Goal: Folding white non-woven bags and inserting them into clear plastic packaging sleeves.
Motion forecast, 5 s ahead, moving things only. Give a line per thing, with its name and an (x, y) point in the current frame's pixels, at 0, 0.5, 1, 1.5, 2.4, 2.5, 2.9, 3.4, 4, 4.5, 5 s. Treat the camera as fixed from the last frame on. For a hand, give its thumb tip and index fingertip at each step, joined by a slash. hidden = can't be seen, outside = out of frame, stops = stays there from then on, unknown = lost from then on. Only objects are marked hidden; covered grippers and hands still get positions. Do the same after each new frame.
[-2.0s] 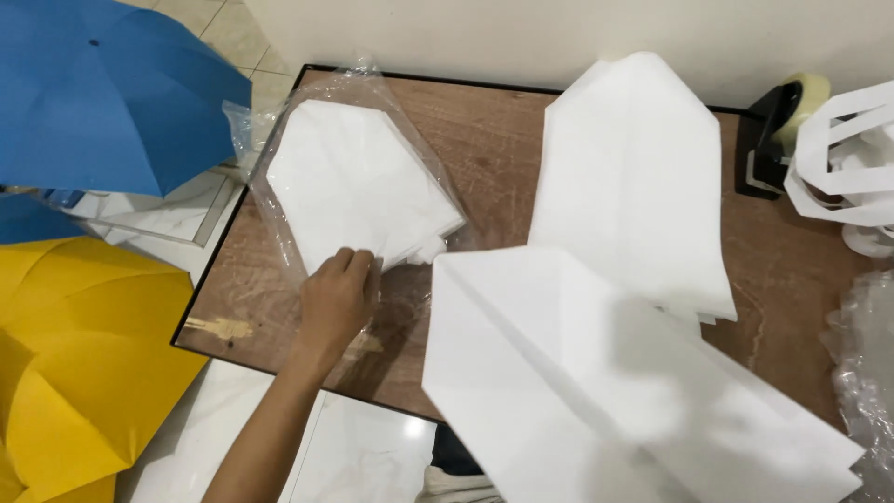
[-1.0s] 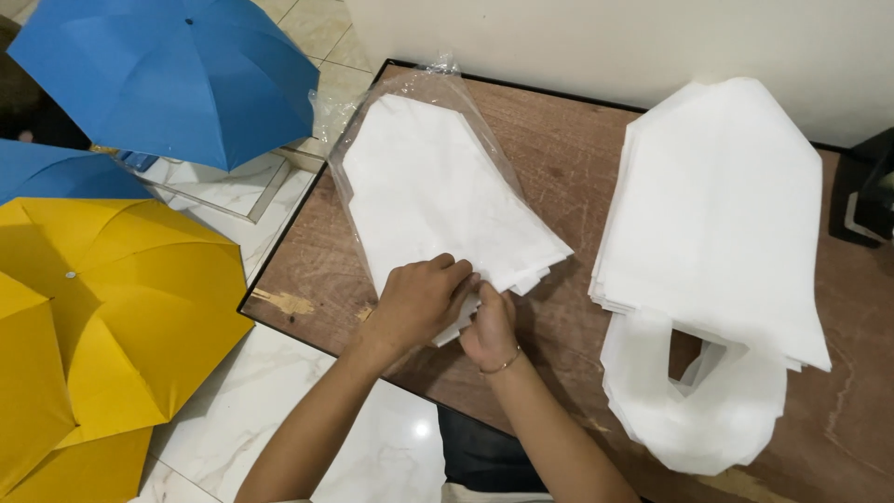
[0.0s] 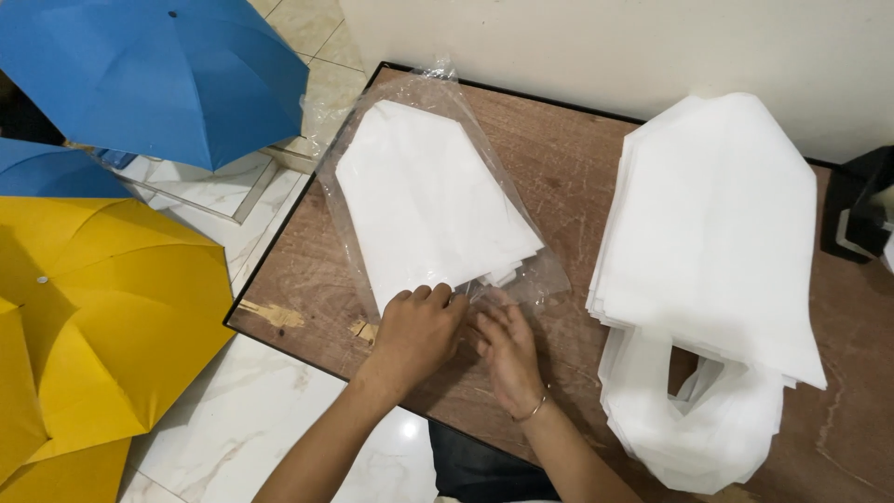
white non-woven bag: (712, 235) (712, 235) (712, 235) (712, 235) (712, 235) (712, 235) (712, 235) (712, 235) (733, 240) (783, 246) (789, 232)
left hand: (454, 316)/(452, 315) (453, 328)/(455, 322) (432, 340)/(436, 333) (431, 340)/(436, 334) (436, 336)/(441, 333) (435, 334)/(436, 332) (447, 341)/(446, 332) (656, 300)/(643, 260) (678, 279)/(655, 257) (728, 275)/(693, 217) (723, 298)/(705, 224)
right hand: (476, 315)/(477, 287) (447, 310)/(426, 280) (439, 300)/(426, 268) (443, 295)/(433, 259) (458, 315)/(452, 290) (465, 312)/(456, 285) (470, 347)/(470, 322) (833, 323)/(840, 314) (849, 321)/(857, 326) outside outside

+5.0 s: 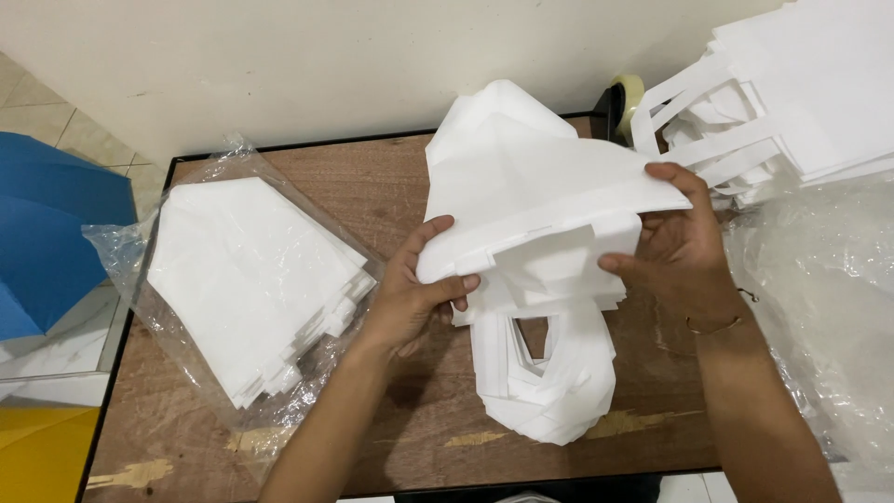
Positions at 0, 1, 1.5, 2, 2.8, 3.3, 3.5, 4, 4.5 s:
clear plastic sleeve: (256, 293) (256, 293) (247, 286) (244, 280) (228, 287) (232, 285) (235, 285) (256, 295) (256, 295)
white non-woven bag: (538, 196) (570, 257) (494, 342) (440, 402) (232, 274) (227, 273) (216, 280) (243, 278) (243, 278)
left hand: (478, 286)/(454, 224) (512, 394)/(498, 313) (287, 375)/(293, 364) (299, 366)/(297, 366) (278, 385)/(285, 378) (287, 391)/(295, 381) (286, 392)/(294, 382) (367, 418)/(364, 389) (479, 310)/(454, 277)
right hand: (608, 254)/(650, 172) (619, 312)/(611, 289) unknown

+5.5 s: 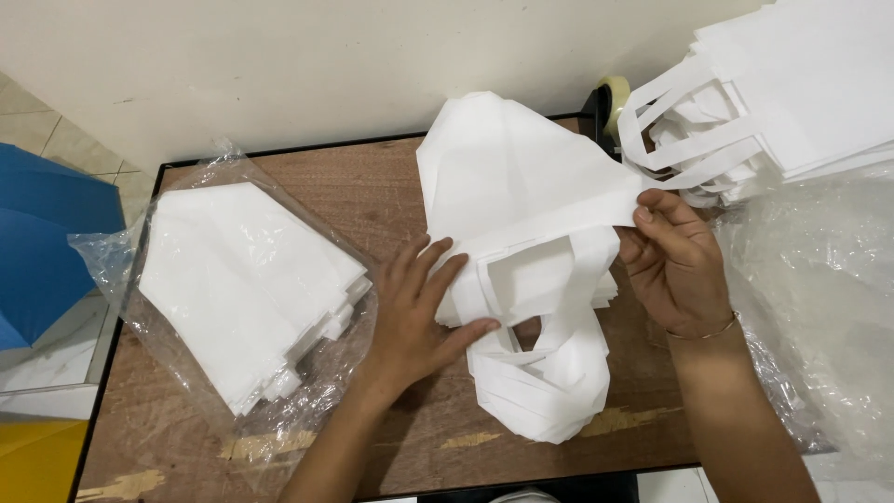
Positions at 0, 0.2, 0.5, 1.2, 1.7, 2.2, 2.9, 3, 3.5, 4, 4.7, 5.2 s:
clear plastic sleeve: (249, 300) (249, 300) (249, 300) (249, 300) (239, 288) (239, 284) (230, 289) (231, 290) (235, 291) (251, 302) stops
white non-woven bag: (520, 189) (517, 180) (526, 202) (576, 263) (484, 334) (391, 406) (247, 277) (249, 278) (226, 284) (241, 283) stops
white non-woven bag: hidden hidden hidden (495, 213) (495, 213) (495, 213) (495, 213) (495, 213) (495, 213) (495, 213) (510, 211) (524, 199)
left hand: (492, 323)/(466, 258) (462, 260)/(467, 251) (495, 262)/(497, 263) (480, 378)/(482, 342) (269, 354)/(270, 354) (289, 380)/(299, 369) (279, 387)/(285, 381) (281, 392)/(286, 384) (287, 396)/(291, 385) (397, 413)/(391, 372) (476, 293)/(448, 269) (471, 285)/(451, 243)
right hand: (644, 214)/(643, 202) (649, 227)/(655, 198) (650, 305)/(611, 296) (618, 320)/(617, 304) unknown

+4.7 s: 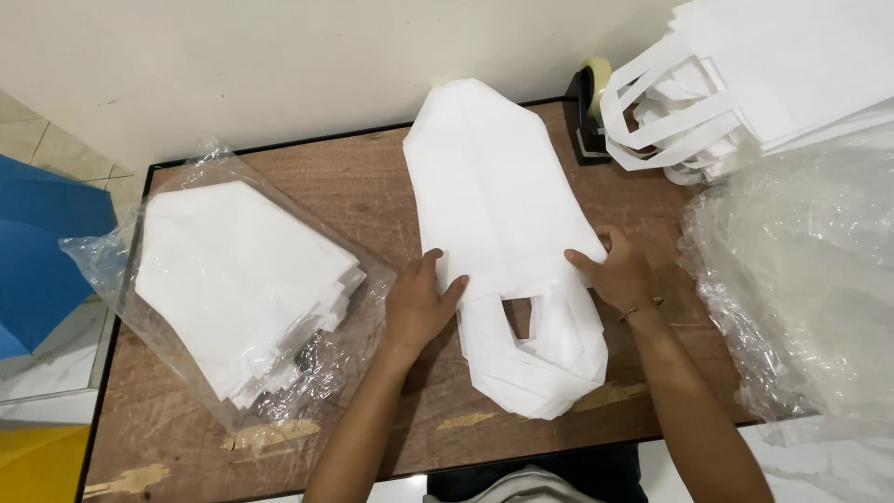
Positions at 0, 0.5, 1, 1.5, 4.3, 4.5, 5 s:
clear plastic sleeve: (244, 296) (244, 296) (244, 296) (244, 296) (222, 282) stops
white non-woven bag: (496, 196) (507, 181) (496, 172) (526, 211) (422, 413) (416, 404) (392, 394)
left hand: (463, 276)/(436, 254) (456, 267)/(437, 227) (439, 252)/(435, 228) (512, 303)/(501, 278) (273, 367)/(271, 372) (266, 366)/(260, 377) (274, 364)/(267, 373)
right hand: (570, 251)/(597, 234) (601, 184)/(601, 173) (578, 223)/(596, 191) (591, 218)/(565, 220) (501, 467)/(502, 447) (485, 465)/(484, 436) (480, 458)/(484, 423)

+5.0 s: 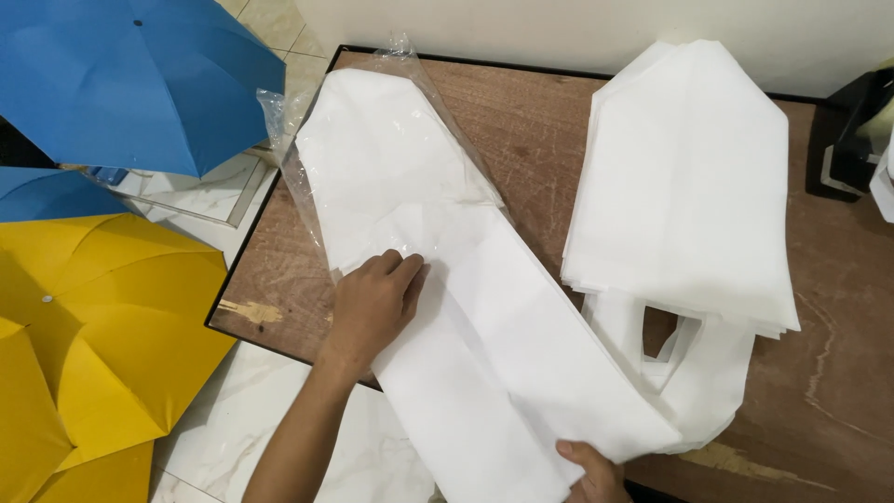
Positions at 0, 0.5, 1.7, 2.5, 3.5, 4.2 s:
clear plastic sleeve: (391, 170) (393, 177) (385, 178) (401, 191) stops
white non-woven bag: (496, 342) (447, 271) (381, 168) (396, 172) stops
white non-woven bag: (684, 189) (684, 189) (684, 189) (684, 189) (723, 203) (749, 181)
left hand: (421, 268)/(412, 273) (427, 284)/(420, 288) (408, 292)/(416, 280) (454, 317)/(451, 296) (641, 268)/(611, 231) (675, 210)/(682, 213)
right hand: (564, 444)/(576, 413) (504, 343)/(493, 314) (411, 223)/(435, 226) (499, 347)/(488, 329) (867, 266)/(865, 258) (882, 368)/(849, 328)

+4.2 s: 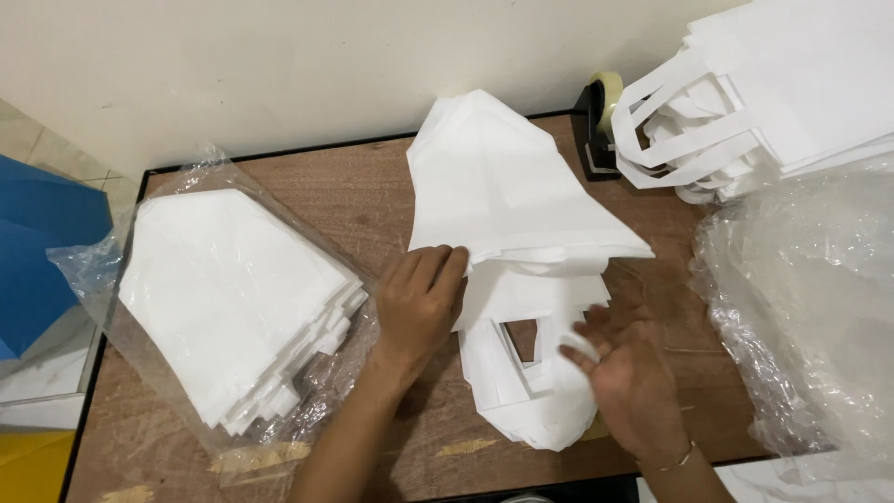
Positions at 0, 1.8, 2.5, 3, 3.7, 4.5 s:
clear plastic sleeve: (235, 310) (209, 293) (197, 303) (182, 312) (179, 309) (190, 307)
white non-woven bag: (514, 203) (426, 408) (235, 312) (182, 300) (195, 294) (181, 298)
left hand: (457, 252)/(462, 253) (277, 381)/(282, 369) (263, 405)/(274, 389) (258, 414)/(264, 398) (249, 417)/(259, 408) (275, 412)/(279, 407)
right hand: (642, 320)/(620, 293) (517, 467)/(501, 479) (289, 366)/(279, 366) (224, 304)/(224, 345) (252, 329)/(275, 330) (285, 396)/(255, 358)

